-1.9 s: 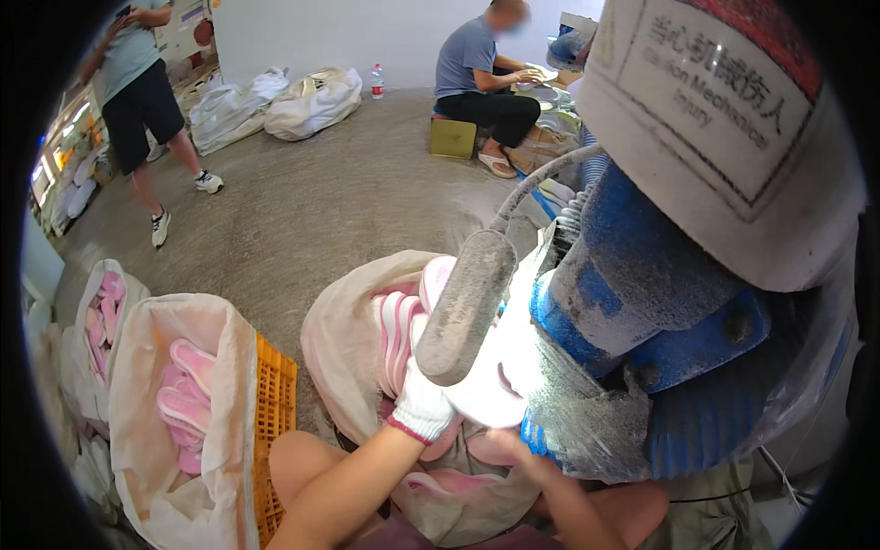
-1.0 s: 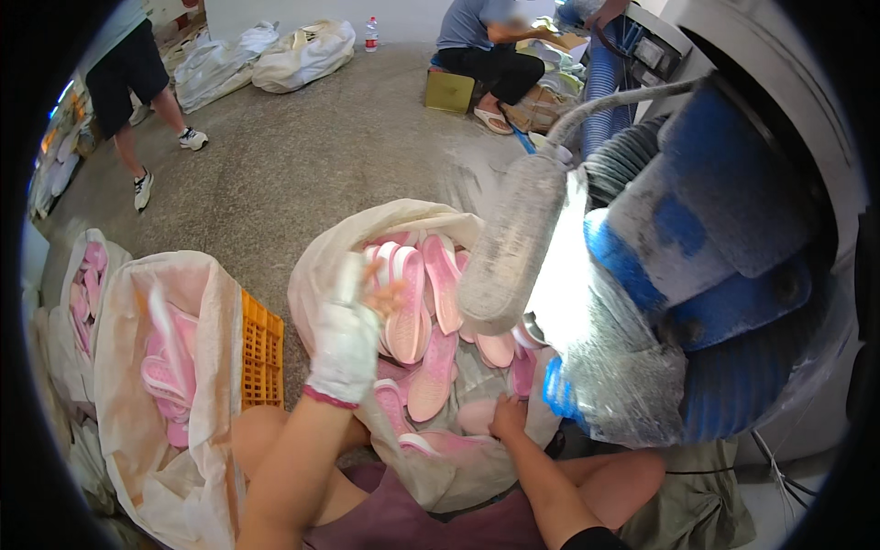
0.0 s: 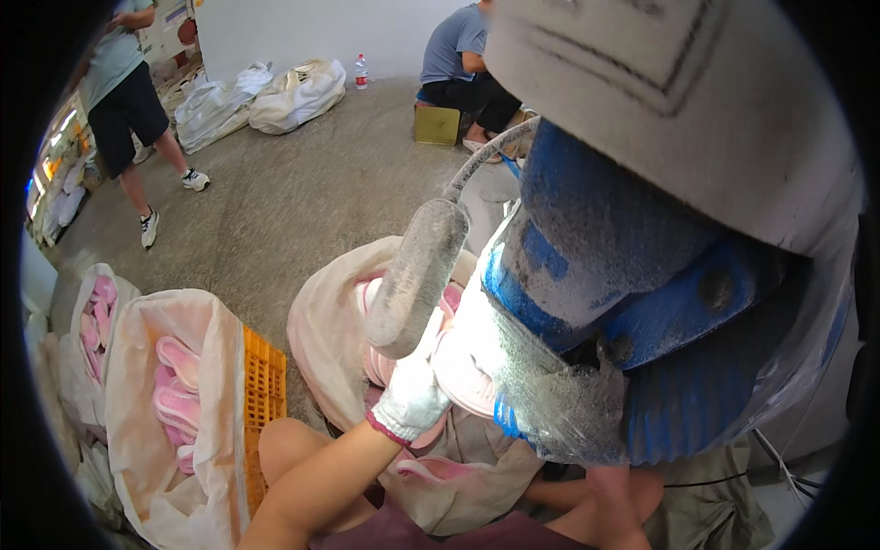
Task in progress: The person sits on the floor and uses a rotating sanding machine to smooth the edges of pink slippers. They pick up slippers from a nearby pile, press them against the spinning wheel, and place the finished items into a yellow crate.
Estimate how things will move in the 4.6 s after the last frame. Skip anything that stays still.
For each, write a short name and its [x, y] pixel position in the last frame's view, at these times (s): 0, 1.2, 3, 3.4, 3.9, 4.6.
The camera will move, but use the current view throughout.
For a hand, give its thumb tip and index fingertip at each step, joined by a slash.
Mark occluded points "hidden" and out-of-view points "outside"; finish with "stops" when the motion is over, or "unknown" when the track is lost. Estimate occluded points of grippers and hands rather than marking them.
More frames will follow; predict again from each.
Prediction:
pink and white slipper sole: [478, 388] [502, 408] [474, 322] [505, 405] [481, 349] [399, 321]
left hand: [445, 335]/[462, 317] [469, 327]/[489, 309] [455, 328]/[469, 320] [473, 331]/[485, 305] [464, 332]/[476, 311] [386, 345]/[386, 327]
right hand: [589, 408]/[598, 393] [599, 454]/[613, 432] [529, 358]/[516, 338] [548, 447]/[530, 422] [524, 445]/[527, 423] [470, 422]/[481, 391]

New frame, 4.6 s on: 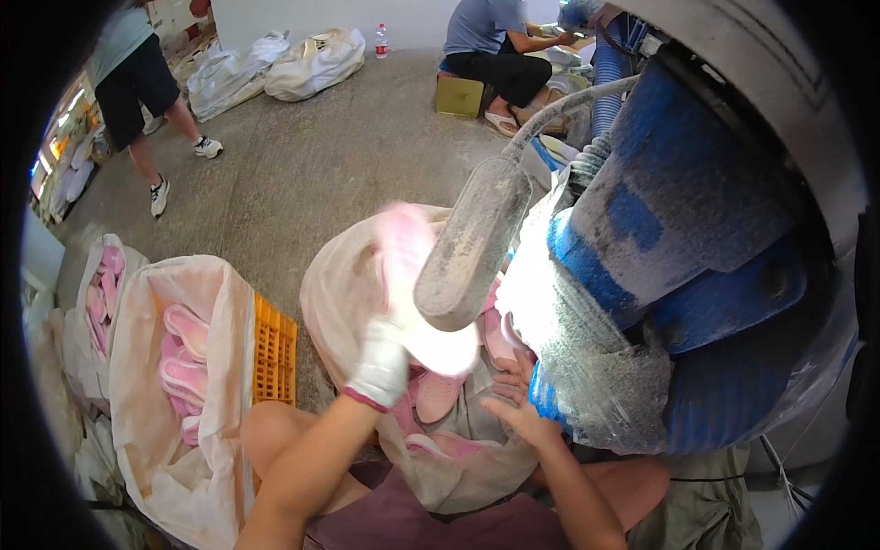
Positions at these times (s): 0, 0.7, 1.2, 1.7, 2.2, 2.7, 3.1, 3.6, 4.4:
pink and white slipper sole: [419, 291] [188, 459] stops
pink and white slipper sole: hidden [503, 408] [494, 374] [513, 366] [530, 411] [534, 413] [514, 392] [529, 406] [497, 296]
left hand: [405, 316]/[405, 298] [495, 406]/[493, 385] [447, 318]/[464, 300] [506, 305]/[506, 267] [481, 315]/[505, 302] [486, 310]/[511, 296] [466, 299]/[507, 289] [486, 306]/[503, 288] [483, 308]/[493, 289]
right hand: [484, 399]/[497, 368] [506, 416]/[517, 399] [566, 425]/[574, 406] [604, 384]/[615, 365] [606, 443]/[625, 426] [616, 448]/[632, 429] [620, 419]/[637, 395] [619, 415]/[631, 388] [546, 337]/[540, 317]

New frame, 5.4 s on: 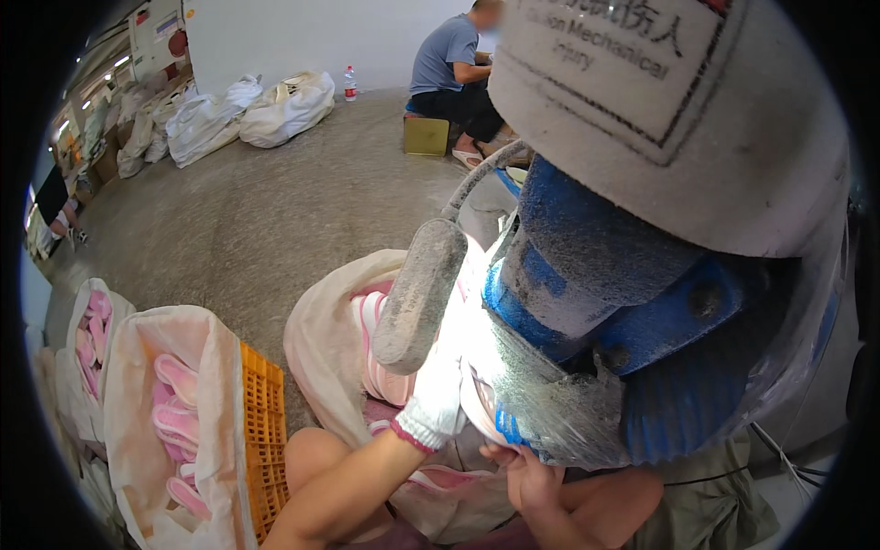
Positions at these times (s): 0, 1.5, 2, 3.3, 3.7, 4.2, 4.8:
pink and white slipper sole: [474, 357] [493, 424] [173, 386] [162, 402] stops
pink and white slipper sole: [381, 429] [381, 429] [389, 454] [475, 412] [489, 395] [510, 429] [519, 446]
left hand: [457, 340]/[469, 320] [438, 364]/[449, 364] [336, 324]/[345, 312] [409, 349]/[441, 344] [469, 349]/[472, 320] [464, 354]/[479, 335] [456, 349]/[481, 330]
right hand: [522, 439]/[517, 419] [558, 472]/[577, 446] [408, 485]/[406, 466] [546, 456]/[556, 434] unknown

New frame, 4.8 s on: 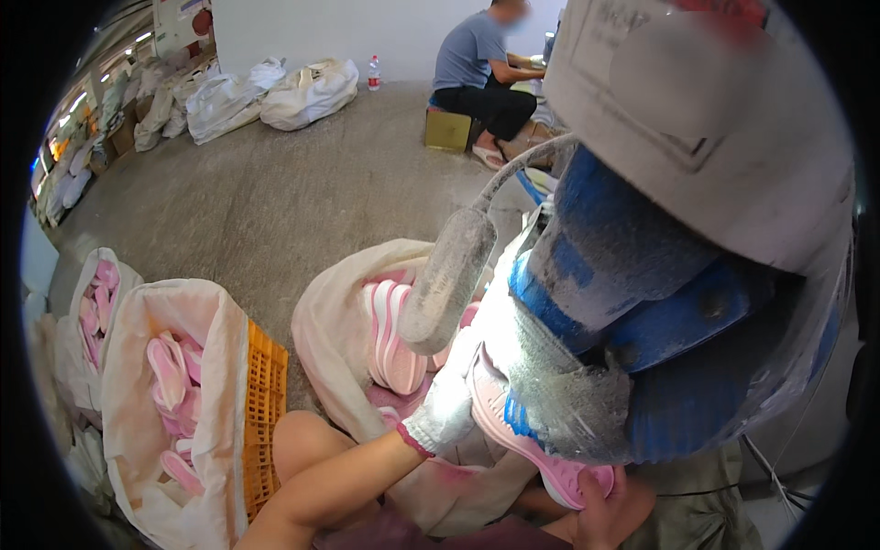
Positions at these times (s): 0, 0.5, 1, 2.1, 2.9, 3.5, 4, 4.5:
pink and white slipper sole: [523, 440] [514, 404] [516, 444] [507, 435] [477, 330] [462, 411] [450, 425] [460, 431]
left hand: [467, 340]/[493, 324] [454, 327]/[484, 312] [465, 334]/[487, 319] [475, 333]/[484, 311] [455, 288]/[466, 269] [421, 364]/[463, 383] [392, 341]/[426, 337] [392, 337]/[428, 340]
right hand: [585, 473]/[601, 449] [597, 441]/[612, 415] [552, 463]/[560, 437] [539, 469]/[529, 448] [520, 395]/[514, 371] [473, 479]/[500, 444] [499, 474]/[495, 447] [509, 485]/[515, 458]

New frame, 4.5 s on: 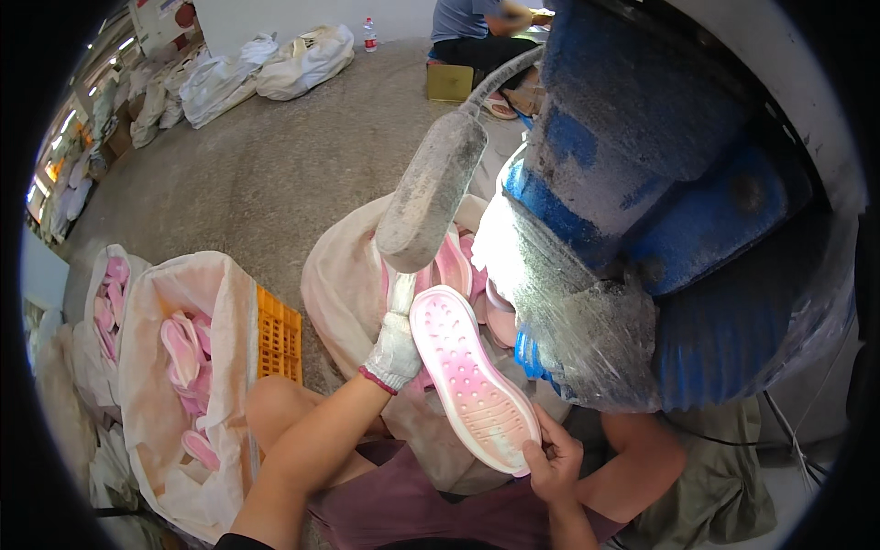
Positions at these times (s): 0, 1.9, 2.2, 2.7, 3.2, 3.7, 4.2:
pink and white slipper sole: [472, 381] [179, 360] stops
pink and white slipper sole: hidden [512, 356] [494, 359] [494, 361] [503, 338] [526, 379] [531, 380]
left hand: [400, 286]/[438, 288] [434, 293]/[423, 284] [447, 320]/[443, 302] [443, 303]/[461, 298] [473, 276]/[483, 247] [478, 283]/[502, 266] [476, 273]/[503, 262]
right hand: [527, 441]/[533, 411] [547, 407]/[562, 386] [566, 403]/[574, 388] [565, 407]/[576, 385] [610, 375]/[619, 356] [611, 408]/[625, 382] [602, 424]/[614, 399]

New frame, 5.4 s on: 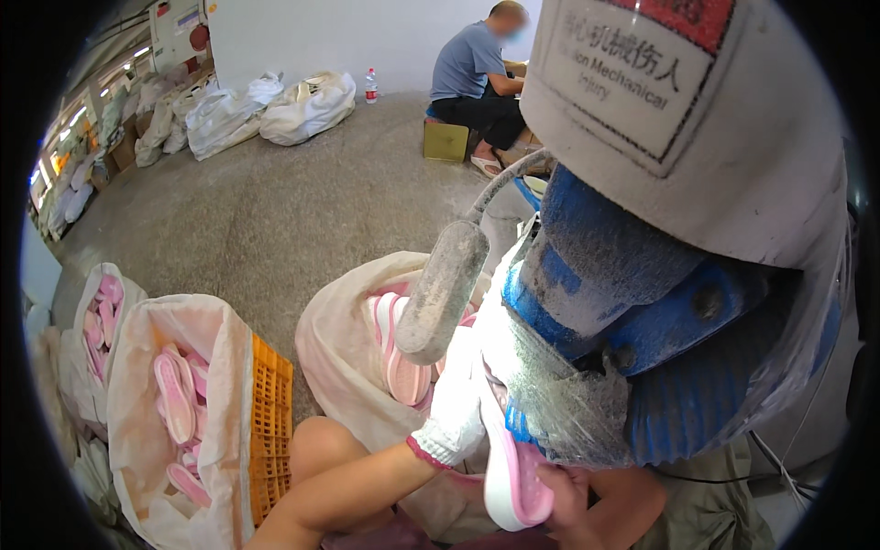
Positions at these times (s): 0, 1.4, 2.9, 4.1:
pink and white slipper sole: [506, 447] [497, 411] [470, 425] [475, 376]
left hand: [466, 345]/[487, 332] [479, 360]/[489, 342] [411, 336]/[449, 335] [458, 332]/[459, 314]
right hand: [539, 470]/[543, 439] [528, 473]/[528, 451] [512, 503]/[529, 463] [530, 436]/[532, 415]

